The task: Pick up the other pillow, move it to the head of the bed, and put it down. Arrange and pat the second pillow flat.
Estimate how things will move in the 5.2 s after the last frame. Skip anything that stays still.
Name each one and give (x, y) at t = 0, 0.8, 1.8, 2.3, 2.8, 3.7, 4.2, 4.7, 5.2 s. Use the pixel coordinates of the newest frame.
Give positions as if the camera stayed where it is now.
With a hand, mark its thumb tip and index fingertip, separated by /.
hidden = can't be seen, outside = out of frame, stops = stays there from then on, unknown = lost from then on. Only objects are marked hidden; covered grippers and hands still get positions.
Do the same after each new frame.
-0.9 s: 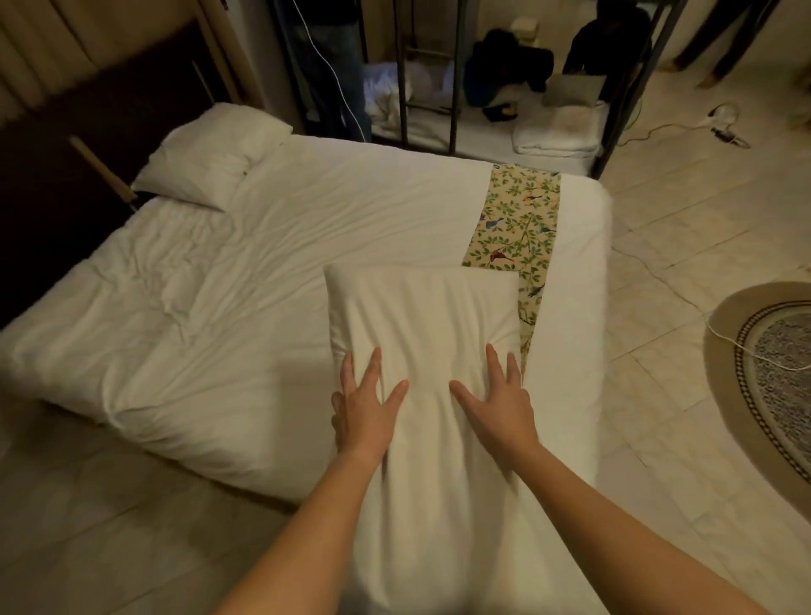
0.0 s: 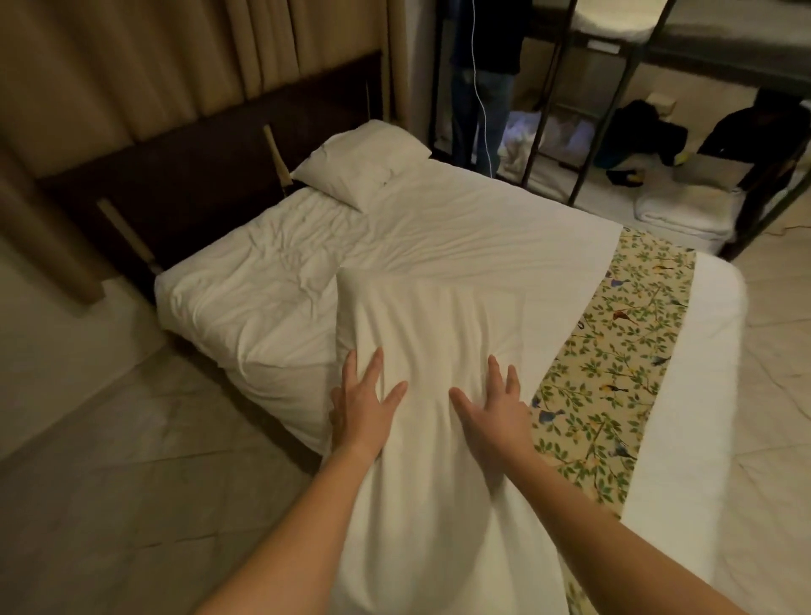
white pillow: (433, 431) (248, 367) (212, 282) (197, 239) (203, 223) (227, 211) (236, 217) (252, 220) (256, 230)
left hand: (403, 383)/(379, 349) (191, 326)/(167, 307) (161, 240)/(141, 233) (162, 200)/(152, 191) (170, 178)/(169, 168) (208, 171)/(213, 162) (224, 178)/(232, 170) (236, 187)/(242, 179) (238, 201)/(244, 194)
right hand: (454, 388)/(494, 357) (238, 321)/(272, 286) (201, 232)/(226, 216) (192, 196)/(220, 186) (197, 183)/(228, 178) (225, 177)/(253, 178) (235, 189)/(260, 192) (247, 196)/(271, 197) (255, 205)/(274, 208)

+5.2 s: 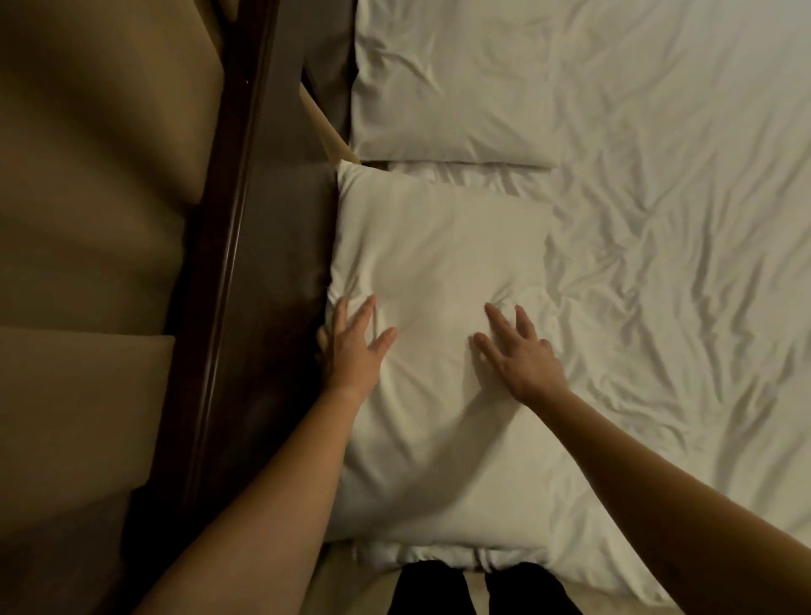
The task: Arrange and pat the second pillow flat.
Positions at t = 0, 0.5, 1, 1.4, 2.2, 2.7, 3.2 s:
left hand: (393, 332)/(374, 300) (413, 296)/(403, 263) (392, 306)/(383, 278) (390, 338)/(377, 303) (379, 400)/(371, 369) (411, 458)/(398, 416) (396, 464)/(384, 422)
right hand: (475, 336)/(489, 303) (450, 281)/(465, 248) (493, 297)/(511, 272) (495, 343)/(513, 310) (511, 397)/(528, 369) (439, 448)/(463, 406) (466, 450)/(485, 407)

